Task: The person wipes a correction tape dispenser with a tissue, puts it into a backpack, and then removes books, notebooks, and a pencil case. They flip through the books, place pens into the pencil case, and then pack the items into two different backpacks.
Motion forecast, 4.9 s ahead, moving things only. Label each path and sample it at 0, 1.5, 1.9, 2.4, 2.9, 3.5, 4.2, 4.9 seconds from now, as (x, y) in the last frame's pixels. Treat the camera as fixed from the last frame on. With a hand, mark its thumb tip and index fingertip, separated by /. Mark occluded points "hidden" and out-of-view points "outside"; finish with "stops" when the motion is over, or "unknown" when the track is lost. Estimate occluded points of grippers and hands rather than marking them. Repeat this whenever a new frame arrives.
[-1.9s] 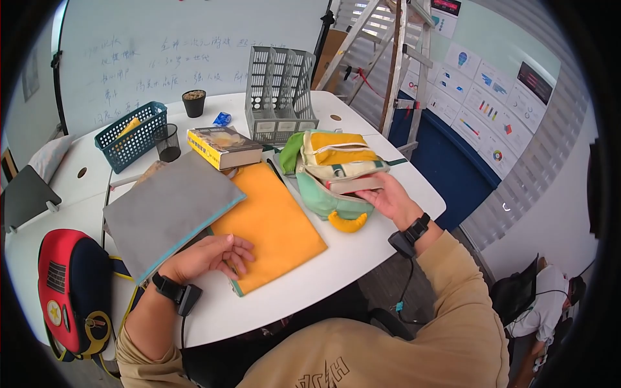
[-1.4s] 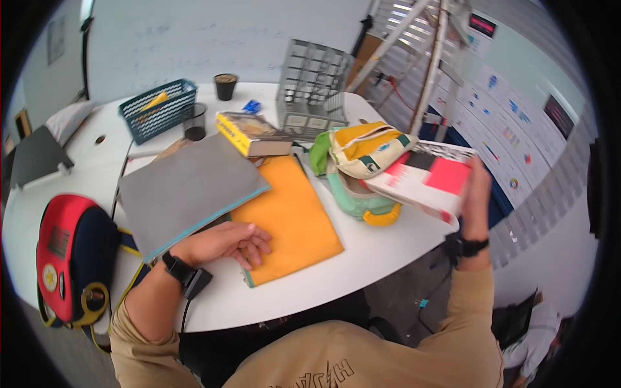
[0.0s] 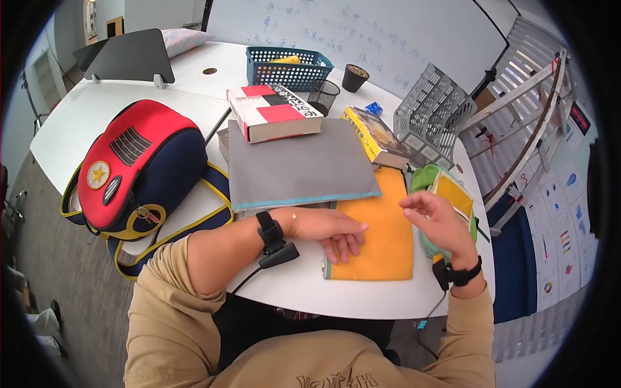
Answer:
red and navy backpack: (139, 169) (139, 169) (139, 169) (139, 169) (143, 165) (154, 180) stops
left hand: (367, 224)/(359, 246) (362, 236)/(363, 240) (367, 231)/(362, 247) (181, 197)/(175, 156) (94, 203)/(90, 201) (147, 248)/(112, 195) (156, 256)/(153, 254) (87, 189)/(88, 186)
right hand: (408, 213)/(406, 207) (335, 314)/(330, 312) (402, 281)/(407, 280) (414, 283)/(417, 285) (280, 262)/(284, 247) (197, 191)/(202, 183) (150, 276)/(161, 271) (167, 234)/(167, 229)

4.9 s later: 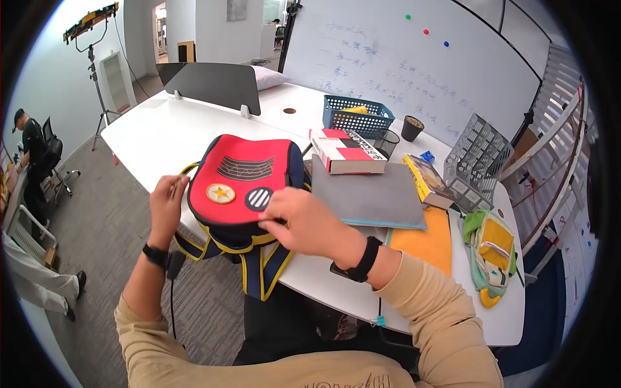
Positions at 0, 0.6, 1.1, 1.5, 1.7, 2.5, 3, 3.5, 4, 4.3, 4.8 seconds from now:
red and navy backpack: (244, 186) (247, 184) (247, 189) (250, 187) (255, 180) (236, 176) (231, 178) (249, 205) (263, 203) (249, 182) (249, 182)
lavender spiral notebook: hidden (243, 187) (237, 197) (236, 192) (226, 183) (221, 185) (206, 167) (217, 185) (223, 182) (240, 198) (350, 149)
left hand: (186, 179)/(185, 178) (232, 192)/(224, 183) (239, 187)/(237, 178) (234, 179)/(237, 180) (228, 165)/(234, 171) (197, 165)/(210, 157) (173, 160)/(204, 176) (185, 190)/(222, 210) (190, 189)/(230, 199) (181, 210)/(213, 211) (320, 189)/(319, 175)
right hand: (268, 222)/(270, 219) (286, 130)/(292, 136) (286, 147)/(290, 152) (278, 160)/(285, 155) (271, 197)/(286, 156) (266, 204)/(281, 174) (266, 181)/(275, 156) (298, 152)/(262, 156) (311, 134)/(277, 160) (305, 157)/(316, 161) (408, 124)/(424, 117)

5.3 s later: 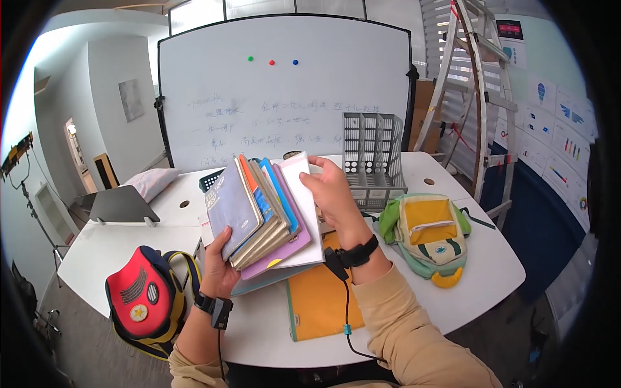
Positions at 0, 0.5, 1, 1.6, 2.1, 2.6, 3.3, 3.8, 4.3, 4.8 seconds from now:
thin white booklet with pink edge: (303, 209) (306, 198) (338, 211) stops
purple workbook: (283, 242) (276, 246) (282, 247) (292, 204) (320, 205) stops
blue workbook with cartoon faces: (279, 199) (275, 209) (277, 209) (268, 203) (268, 206) (284, 196) (291, 203) stops
coverless book with highlighted text: (266, 225) (260, 226) (260, 226) (255, 225) (251, 223) (259, 217) (261, 228) (261, 234) (253, 231) (253, 231)
worn coverless book with plain text: (254, 233) (253, 239) (252, 235) (248, 237) (241, 236) (242, 238) (240, 242) (228, 252) (228, 272) (242, 245)
lavender spiral notebook: (231, 207) (227, 218) (223, 221) (213, 222) (204, 222) (212, 226) (207, 223) (188, 227) (228, 220) (266, 203)
orange and blue book: (255, 189) (252, 199) (243, 200) (238, 203) (231, 206) (239, 212) (232, 214) (221, 230) (257, 232) (297, 202)
left hand: (225, 227)/(236, 221) (220, 234)/(229, 227) (220, 237)/(229, 228) (213, 237)/(226, 227) (206, 239)/(220, 226) (206, 238)/(219, 228) (204, 242)/(216, 229) (197, 236)/(200, 228) (203, 230)/(224, 223) (220, 238)/(229, 231)
right hand: (301, 174)/(304, 160) (324, 167)/(331, 157) (274, 206)/(274, 217) (294, 179)/(299, 180) (275, 198)/(274, 205) (289, 183)/(284, 189) (269, 212)/(270, 224) (279, 221)/(287, 207) (252, 222)/(256, 228) (299, 184)/(300, 195)

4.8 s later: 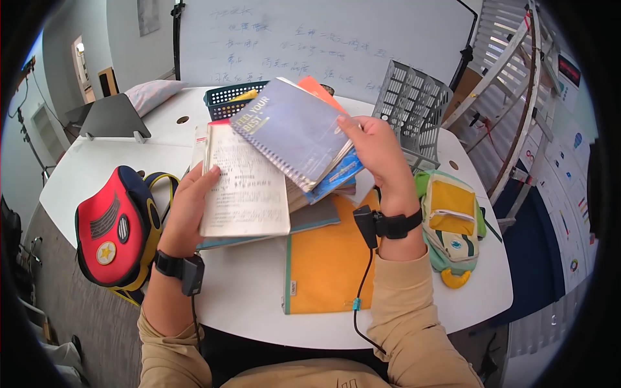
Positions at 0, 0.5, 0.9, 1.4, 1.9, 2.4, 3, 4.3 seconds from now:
worn coverless book with plain text: (244, 181) (255, 272) (232, 300) (248, 278) (239, 278) stops
lavender spiral notebook: (293, 132) (321, 153) (322, 184) stops
orange and blue book: (330, 141) (367, 143) (370, 106) (273, 238) stops
left hand: (217, 168)/(230, 160) (250, 254)/(260, 245) (221, 281)/(229, 276) (225, 262)/(222, 261) (234, 289)/(224, 287) (144, 251)/(134, 234) (145, 219)/(143, 194) (343, 248)/(339, 223)
right hand: (341, 118)/(336, 133) (381, 109)/(389, 134) (418, 96)/(406, 109) (321, 136)/(326, 143) (336, 150)/(348, 157) (376, 125)/(379, 132) (373, 127)/(378, 138) (375, 212)/(355, 206)

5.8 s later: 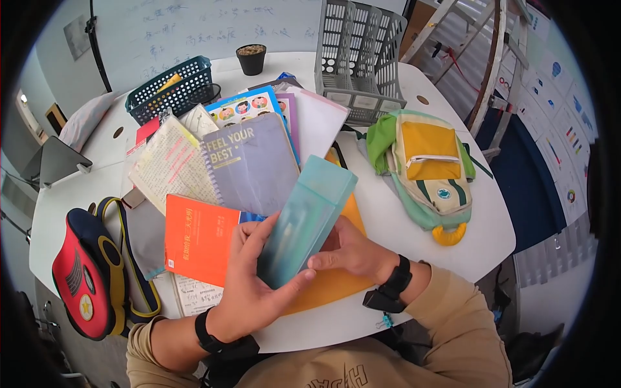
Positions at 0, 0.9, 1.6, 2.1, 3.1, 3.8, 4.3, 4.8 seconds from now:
translucent teal pencil case: (306, 223) (309, 224) (307, 220) (355, 164) (359, 140) (340, 183) (351, 207) (345, 208)
bunch of pens: (296, 233) (297, 236) (303, 229) (345, 178) hidden hidden (345, 155) (345, 155)
left hand: (306, 275)/(280, 216) (304, 275)/(275, 227) (297, 270)/(267, 210) (307, 302)/(308, 217) (306, 253)/(302, 173) (303, 249)/(274, 176) (302, 252)/(294, 205) (298, 245)/(288, 211)
right hand: (308, 262)/(287, 218) (309, 268)/(285, 219) (309, 256)/(294, 203) (372, 170)/(354, 152) (381, 149)/(377, 139) (347, 201)/(338, 150) (340, 228)/(315, 173) (327, 229)/(316, 182)

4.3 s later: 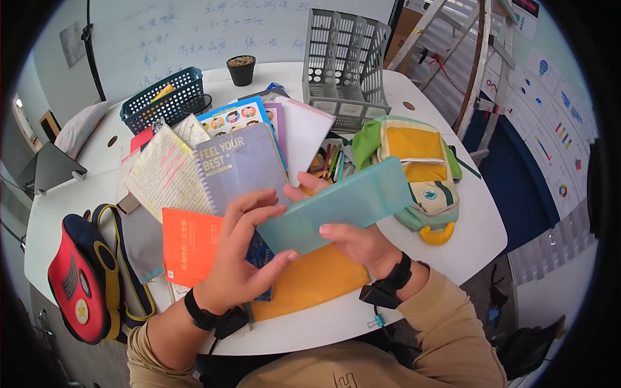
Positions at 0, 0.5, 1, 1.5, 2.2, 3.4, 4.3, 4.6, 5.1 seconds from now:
orange and blue book: (209, 252) (209, 252) (209, 252) (209, 252) (209, 252) (209, 252) (209, 252) (217, 255) (211, 235)
translucent teal pencil case: (335, 207) (330, 208) (305, 192) (272, 203) (83, 189) (94, 204) (98, 209) stops
left hand: (290, 251)/(281, 206) (286, 245)/(276, 212) (259, 230)/(238, 195) (221, 210)/(213, 186) (77, 200)/(83, 198) (76, 199)/(78, 197) (175, 233)/(162, 235) (184, 265)/(166, 242) (171, 216)/(179, 209)
right hand: (325, 226)/(301, 176) (312, 228)/(302, 185) (346, 186)/(335, 169) (351, 172)/(342, 170) (345, 173)/(337, 186) (341, 173)/(336, 185) (336, 176)/(334, 188) (331, 178)/(330, 189) (328, 188)/(320, 188)

